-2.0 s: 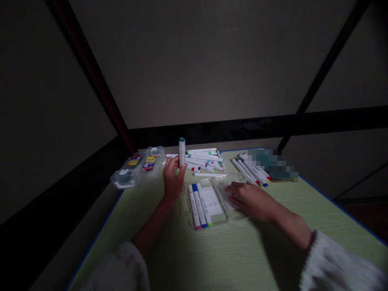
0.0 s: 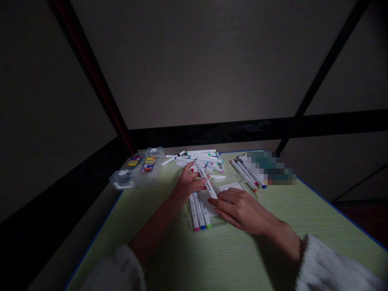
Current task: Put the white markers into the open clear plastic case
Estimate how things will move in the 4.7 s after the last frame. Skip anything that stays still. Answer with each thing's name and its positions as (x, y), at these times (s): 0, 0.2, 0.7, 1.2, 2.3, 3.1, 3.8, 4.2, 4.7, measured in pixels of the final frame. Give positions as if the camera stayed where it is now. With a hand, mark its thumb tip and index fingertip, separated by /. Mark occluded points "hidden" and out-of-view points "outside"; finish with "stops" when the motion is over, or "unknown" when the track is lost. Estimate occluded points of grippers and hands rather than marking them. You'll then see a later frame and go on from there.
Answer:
white marker with teal end: (206, 181) (206, 185) (207, 193) (207, 201) (206, 204) stops
left hand: (209, 179)/(197, 163) (205, 175)/(194, 161) (206, 177)/(200, 167) (206, 183)/(199, 175) (201, 186)/(198, 182) stops
right hand: (217, 209)/(208, 204) (214, 214)/(208, 207) (212, 225)/(208, 217) (211, 230)/(210, 224) (211, 234)/(209, 223) (212, 235)/(208, 223) (212, 235)/(209, 223) (211, 235)/(209, 224) (211, 237)/(207, 226)

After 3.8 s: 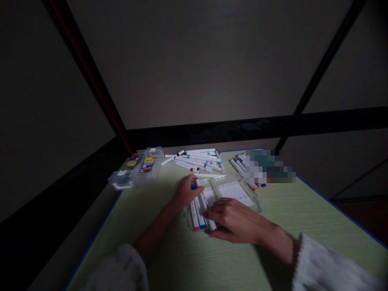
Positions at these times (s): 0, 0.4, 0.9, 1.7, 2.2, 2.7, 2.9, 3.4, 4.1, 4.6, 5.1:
white marker with teal end: (205, 205) (204, 204) (204, 205) (205, 207) (204, 207) (204, 207) (204, 207) (203, 201) (201, 194) stops
left hand: (202, 188)/(199, 180) (202, 188)/(199, 181) (201, 188)/(199, 181) (201, 189)/(199, 183) (202, 188)/(199, 182) (201, 188)/(198, 181) (201, 188)/(198, 181) (199, 185)/(196, 178) (195, 179)/(190, 174) stops
right hand: (211, 235)/(208, 223) (210, 235)/(208, 224) (210, 237)/(206, 226) (210, 237)/(205, 225) (209, 236)/(204, 224) (208, 236)/(205, 224) (208, 235)/(206, 224) (209, 231)/(207, 222) (210, 219)/(201, 208) (211, 214)/(203, 206) (212, 213)/(204, 205)

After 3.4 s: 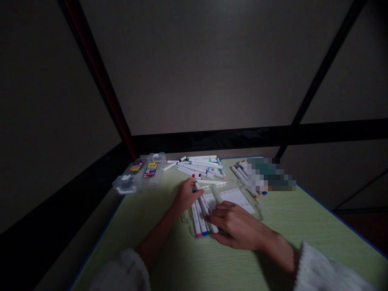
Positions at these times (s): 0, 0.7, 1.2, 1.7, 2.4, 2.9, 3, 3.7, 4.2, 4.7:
white marker with teal end: (206, 207) (204, 200) (205, 198) stops
left hand: (201, 191)/(199, 184) (198, 185)/(193, 179) stops
right hand: (212, 236)/(210, 227) (213, 224)/(204, 214) (214, 220)/(206, 211) (215, 219)/(207, 211) (216, 217)/(208, 211) stops

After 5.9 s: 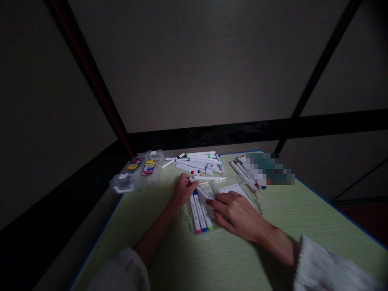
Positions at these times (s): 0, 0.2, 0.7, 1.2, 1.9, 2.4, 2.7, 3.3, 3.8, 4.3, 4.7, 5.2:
white marker with teal end: (205, 195) (205, 195) (205, 195) (205, 195) (204, 191) (204, 181) (207, 181) (239, 165) (256, 171) stops
left hand: (198, 182)/(192, 179) (197, 182)/(192, 179) (198, 182)/(192, 179) (198, 182)/(192, 179) (197, 177)/(191, 173) (197, 177)/(191, 166) (198, 178)/(192, 168) (191, 177)/(188, 171) (191, 181)/(189, 178) stops
right hand: (215, 212)/(209, 208) (215, 212)/(210, 209) (215, 212)/(210, 209) (215, 212)/(210, 209) (216, 213)/(206, 205) (220, 204)/(208, 191) (222, 196)/(220, 192) (249, 178)/(251, 177) (262, 177)/(265, 179) (262, 178)/(264, 180) (261, 178)/(263, 179) (261, 175)/(261, 174)

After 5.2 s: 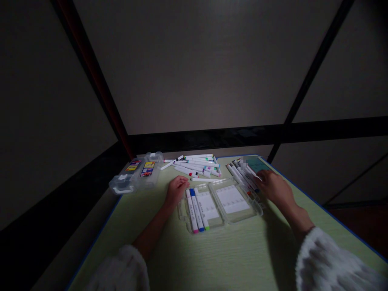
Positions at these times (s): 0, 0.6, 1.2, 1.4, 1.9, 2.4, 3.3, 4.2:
white marker with pale cap: (205, 180) (205, 180) (205, 180) (206, 181) (204, 181) (197, 183) (197, 183) (200, 179)
left hand: (189, 183)/(188, 181) (194, 187)/(198, 181) (196, 188)/(200, 183) (196, 188)/(199, 183) (193, 184)/(194, 186) (182, 182)/(182, 185) (182, 186)/(185, 186) (186, 184)/(187, 182)
right hand: (256, 178)/(256, 177) (241, 181)/(238, 179) (236, 183)/(234, 180) (237, 183)/(233, 178) (236, 185)/(233, 182) (235, 186)/(232, 182) (234, 189)/(230, 186) (232, 191)/(229, 189)

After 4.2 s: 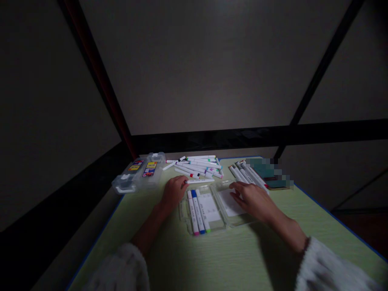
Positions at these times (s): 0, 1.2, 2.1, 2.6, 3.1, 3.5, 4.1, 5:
white marker with pale cap: (199, 181) (201, 185) (213, 195) (218, 200) (218, 202) (217, 204) (215, 206) (207, 205)
left hand: (187, 185)/(189, 183) (192, 196)/(193, 196) (208, 215)/(208, 217) (215, 224)/(215, 225) (221, 232)/(222, 227) (222, 236)/(224, 229) (222, 240)/(224, 231) (215, 234)/(216, 227)
right hand: (234, 193)/(230, 191) (227, 197)/(222, 195) (221, 189)/(221, 179) (221, 187)/(221, 177) (218, 191)/(216, 178) (215, 197)/(214, 179) (214, 199)/(210, 186) (208, 189)/(201, 187)

